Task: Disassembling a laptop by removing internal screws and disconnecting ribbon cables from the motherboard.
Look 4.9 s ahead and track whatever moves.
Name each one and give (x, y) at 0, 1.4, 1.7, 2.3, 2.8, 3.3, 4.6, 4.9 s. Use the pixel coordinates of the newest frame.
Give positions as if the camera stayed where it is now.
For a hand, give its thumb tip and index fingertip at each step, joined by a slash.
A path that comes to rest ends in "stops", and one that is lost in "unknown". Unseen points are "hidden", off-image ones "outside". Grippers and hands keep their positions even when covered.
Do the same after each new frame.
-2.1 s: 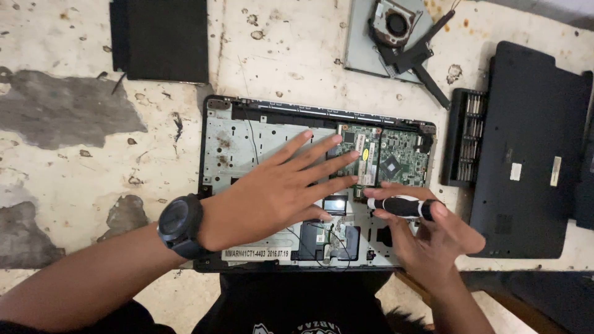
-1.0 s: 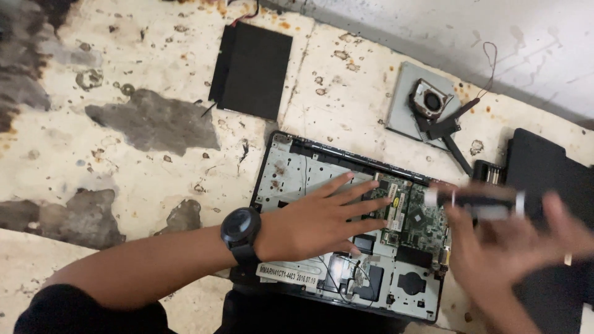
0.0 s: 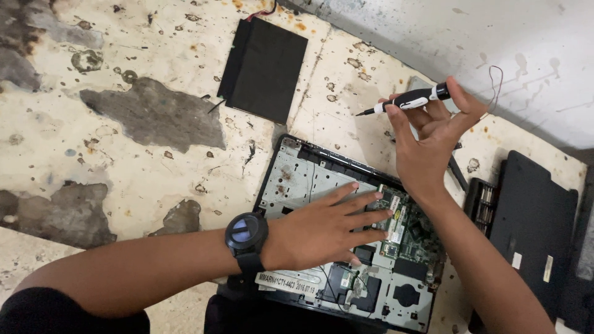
black and white screwdriver: (410, 99) (541, 268) (484, 281) (463, 275) (448, 323) (459, 318) (461, 314) (451, 319)
left hand: (355, 264)/(389, 234) (373, 265)/(406, 238) (412, 272)/(429, 254) (401, 271)/(416, 262) (405, 262)/(421, 251) (408, 250)/(435, 240) (406, 254)/(419, 244) (402, 253)/(419, 245)
right hand: (393, 108)/(446, 85) (531, 268)/outside (480, 284)/(522, 274) (450, 277)/(499, 272) (435, 312)/(432, 302) (436, 302)/(497, 330) (497, 320)/(438, 289) (424, 311)/(433, 290)

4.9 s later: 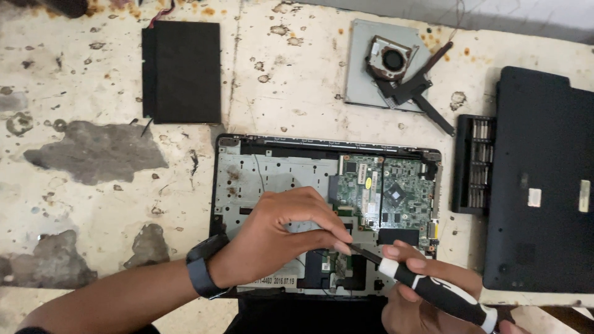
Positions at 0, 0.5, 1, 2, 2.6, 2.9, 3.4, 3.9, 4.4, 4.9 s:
black and white screwdriver: (434, 289) (427, 298) (441, 298) (466, 147) (527, 155) (470, 154) (435, 145) (427, 145) (423, 152) (414, 150)
left hand: (337, 240)/(348, 229) (341, 240)/(351, 234) (349, 257)/(361, 222) (338, 282)/(367, 223) (345, 280)/(377, 221) (341, 278)/(376, 221) (338, 277)/(368, 221) (339, 277)/(370, 223) (339, 278)/(369, 224) (340, 278)/(374, 225)
right hand: (404, 286)/(412, 261) (388, 294)/(394, 262) (402, 273)/(412, 259) (440, 151)/(516, 144) (498, 160)/(580, 155) (447, 156)/(528, 149) (417, 155)/(476, 137) (410, 158)/(452, 127) (418, 163)/(453, 139) (409, 165)/(440, 135)

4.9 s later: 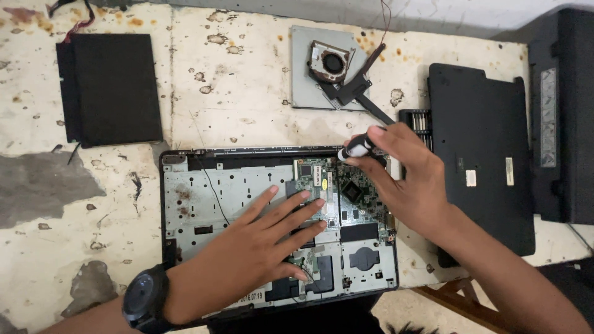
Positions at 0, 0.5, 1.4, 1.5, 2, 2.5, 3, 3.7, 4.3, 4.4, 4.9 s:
black and white screwdriver: (357, 147) (359, 149) (357, 147) (356, 149) (356, 141) (360, 141) (359, 141) (359, 143) (360, 145) (350, 153) (378, 149)
right hand: (356, 161)/(376, 130) (355, 160)/(374, 136) (340, 168)/(375, 126) (346, 161)/(364, 132) (357, 153)/(365, 122) (356, 156)/(376, 116) (354, 155)/(376, 118) (342, 160)/(375, 116) (348, 162)/(375, 116) (348, 167)/(360, 132) (404, 138)/(373, 153)

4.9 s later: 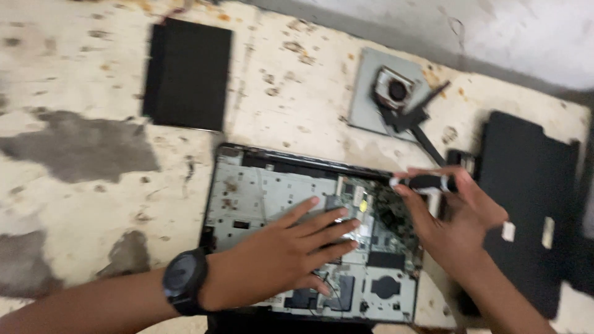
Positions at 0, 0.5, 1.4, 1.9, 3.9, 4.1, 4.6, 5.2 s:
black and white screwdriver: (425, 183) (418, 188) (414, 184) (424, 181) outside outside outside outside
small metal cooling fan: (394, 89) (394, 89) (394, 89) (394, 89) (394, 89) (394, 89) (396, 88) (400, 301)
right hand: (456, 179)/(418, 185) (411, 196)/(450, 176) (420, 199)/(438, 176) (404, 190)/(455, 167) outside (509, 333)/(490, 320) outside/(520, 330) outside/(513, 332)

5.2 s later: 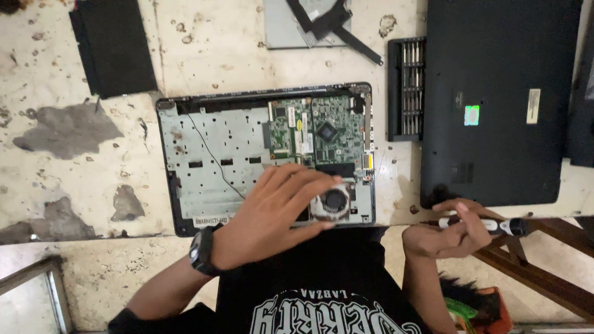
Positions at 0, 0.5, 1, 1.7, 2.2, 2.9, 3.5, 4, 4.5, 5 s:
black and white screwdriver: (481, 225) (477, 222) (477, 223) (474, 221) (471, 220) (412, 183) (403, 170) (399, 170) stops
left hand: (330, 227)/(336, 182) (338, 226)/(340, 182) (341, 224)/(344, 182) (337, 219)/(340, 180) (338, 218)/(339, 180) (339, 221)/(340, 175) (350, 223)/(341, 170) (348, 221)/(342, 170) stops
right hand: (464, 226)/(460, 212) (458, 225)/(456, 206) (460, 224)/(452, 208) (457, 225)/(449, 207) (456, 224)/(447, 206) (378, 181)/(370, 172) (363, 177)/(363, 169) (365, 174)/(364, 168) (363, 171)/(360, 162) (367, 171)/(361, 164)

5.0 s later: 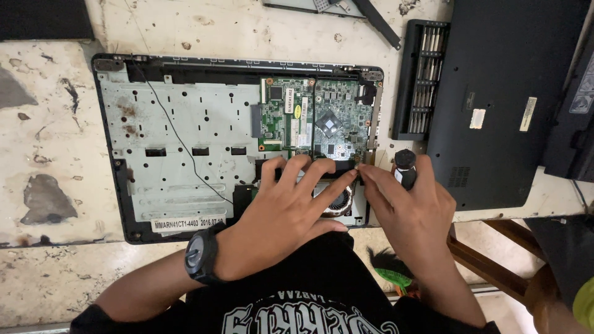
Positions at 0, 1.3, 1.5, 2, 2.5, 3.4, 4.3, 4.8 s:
black and white screwdriver: (404, 173) (411, 211) (414, 217) (425, 234) (431, 235) (434, 235) (419, 220) (413, 215)
left hand: (347, 229)/(349, 173) (164, 191)/(157, 164) (17, 11)/(41, 4) outside outside outside outside outside
right hand: (370, 172)/(365, 164) (417, 199)/(382, 193) (473, 165)/(439, 163) (433, 235)/(411, 223) (462, 273)/(424, 213) (480, 270)/(425, 225) unknown

